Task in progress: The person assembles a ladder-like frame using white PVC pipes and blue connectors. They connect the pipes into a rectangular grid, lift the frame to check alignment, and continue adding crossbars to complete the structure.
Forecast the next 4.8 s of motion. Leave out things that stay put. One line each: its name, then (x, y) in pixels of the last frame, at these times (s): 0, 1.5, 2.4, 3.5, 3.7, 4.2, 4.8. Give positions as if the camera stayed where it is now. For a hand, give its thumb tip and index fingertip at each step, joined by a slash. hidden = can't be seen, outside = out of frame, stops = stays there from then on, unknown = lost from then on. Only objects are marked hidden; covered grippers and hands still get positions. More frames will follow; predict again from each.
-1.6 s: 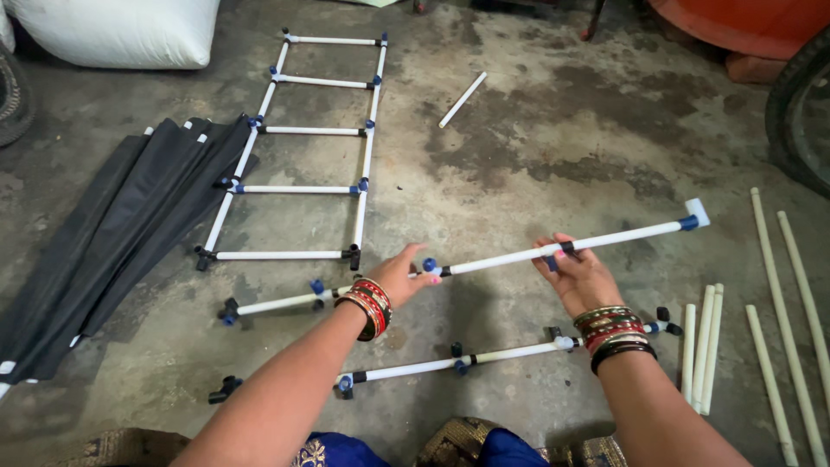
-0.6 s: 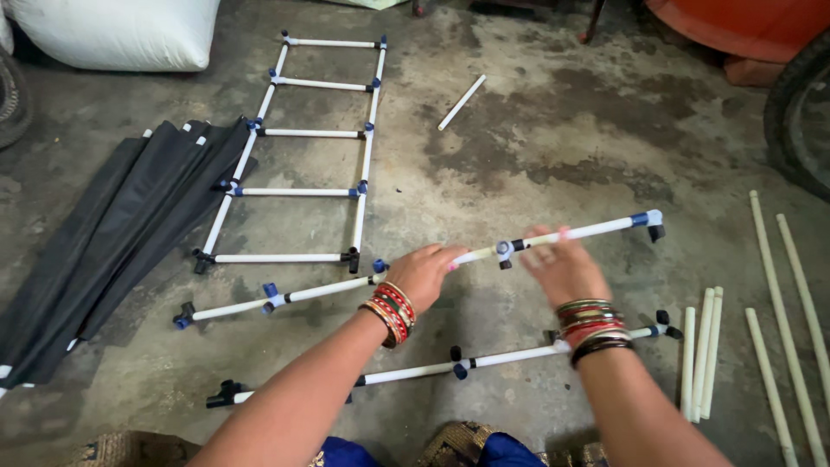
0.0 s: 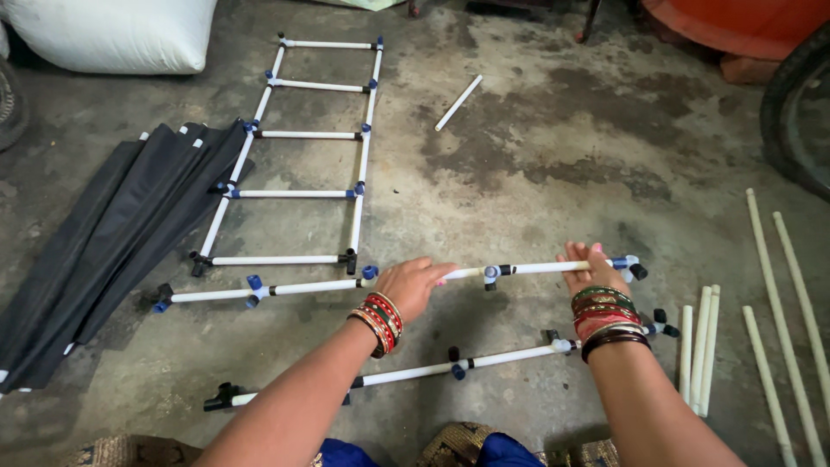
long white pipe rail with connectors: (383, 279) (370, 302) (361, 307) (372, 302) (373, 305) (386, 304) (386, 304)
long white pipe rail with connectors: (459, 366) (456, 368) (452, 382) (449, 386) (449, 386) (449, 386) (508, 399)
short white pipe: (700, 350) (700, 350) (700, 350) (700, 350) (716, 348) (598, 246) (583, 265)
left hand: (435, 280)/(454, 267) (431, 285)/(436, 277) (407, 283)/(412, 279) (463, 292)/(469, 276) (489, 290)/(497, 273) (608, 279)/(600, 275) (608, 279)/(605, 280)
right hand: (595, 250)/(593, 250) (616, 331)/(611, 339) (603, 346)/(613, 365) (692, 408)/(706, 411) (707, 391)/(727, 384) (622, 302)/(644, 291) (673, 355)/(691, 348)

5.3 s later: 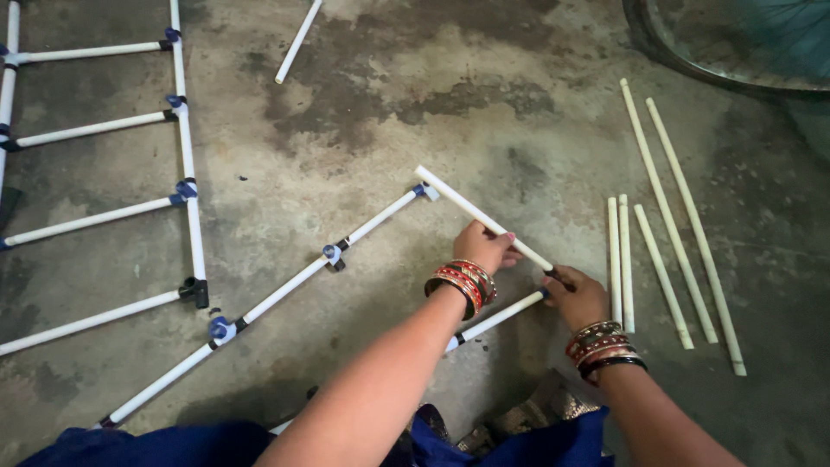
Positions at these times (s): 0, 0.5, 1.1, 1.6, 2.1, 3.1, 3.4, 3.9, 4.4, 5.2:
long white pipe rail with connectors: (226, 333) (226, 333) (205, 333) (194, 320) (203, 318) (216, 318) (230, 325) (246, 302) (236, 268) (235, 269)
long white pipe rail with connectors: (447, 346) (396, 393) (317, 453) (318, 458) (317, 457) (312, 452) (335, 439) (369, 406) (371, 384) (360, 381)
short white pipe: (484, 218) (471, 201) (466, 234) (453, 227) (454, 225) (456, 217) (458, 202) (461, 178) (453, 160) (449, 164)
short white pipe: (615, 265) (615, 265) (615, 265) (615, 265) (615, 265) (615, 265) (615, 265) (615, 265) (615, 265) (567, 211)
left hand: (510, 232)/(505, 233) (495, 228)/(493, 237) (379, 211)/(381, 198) (359, 199)/(375, 178) (370, 200)/(391, 181) (354, 204)/(369, 190) (352, 198)/(366, 186) (340, 228)/(330, 192) (314, 194)/(322, 168) (363, 225)/(354, 190)
right hand: (547, 279)/(548, 271) (517, 279)/(521, 266) (497, 285)/(505, 264) (493, 276)/(488, 257) (492, 275)/(487, 257) (506, 276)/(520, 275) (517, 254)/(526, 257) (525, 233)/(546, 234) (485, 237)/(517, 225) (554, 262)/(563, 249)

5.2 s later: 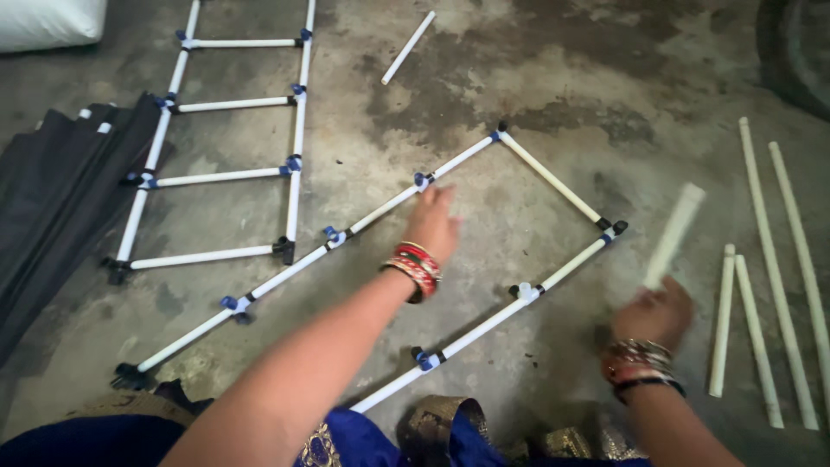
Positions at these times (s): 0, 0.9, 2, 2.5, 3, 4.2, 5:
long white pipe rail with connectors: (337, 239) (337, 239) (337, 239) (331, 231) (329, 229) (321, 234) (325, 236)
long white pipe rail with connectors: (428, 362) (435, 363) (432, 364) (434, 377) (434, 376) (440, 379) (437, 372)
short white pipe: (551, 178) (551, 178) (544, 175) (540, 174) (536, 171) (530, 165) (537, 160)
short white pipe: (673, 240) (459, 226) (472, 223) (466, 233) stops
left hand: (457, 219)/(456, 186) (478, 234)/(468, 237) (481, 235)/(476, 244) (397, 185)/(403, 181) (394, 186)/(401, 178) (383, 190)/(397, 172) (409, 186)/(407, 166)
right hand: (645, 294)/(659, 282) (529, 281)/(532, 287) stops

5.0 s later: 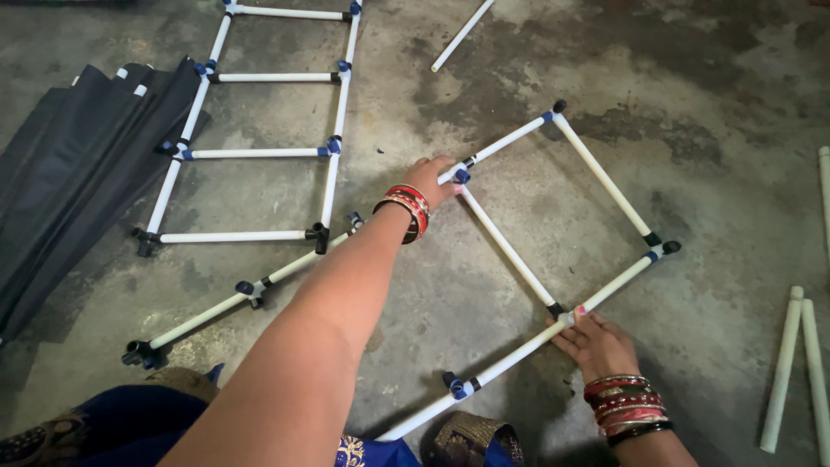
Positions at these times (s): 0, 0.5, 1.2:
left hand: (453, 186)/(453, 165) (448, 180)/(448, 176) (440, 175)/(442, 180)

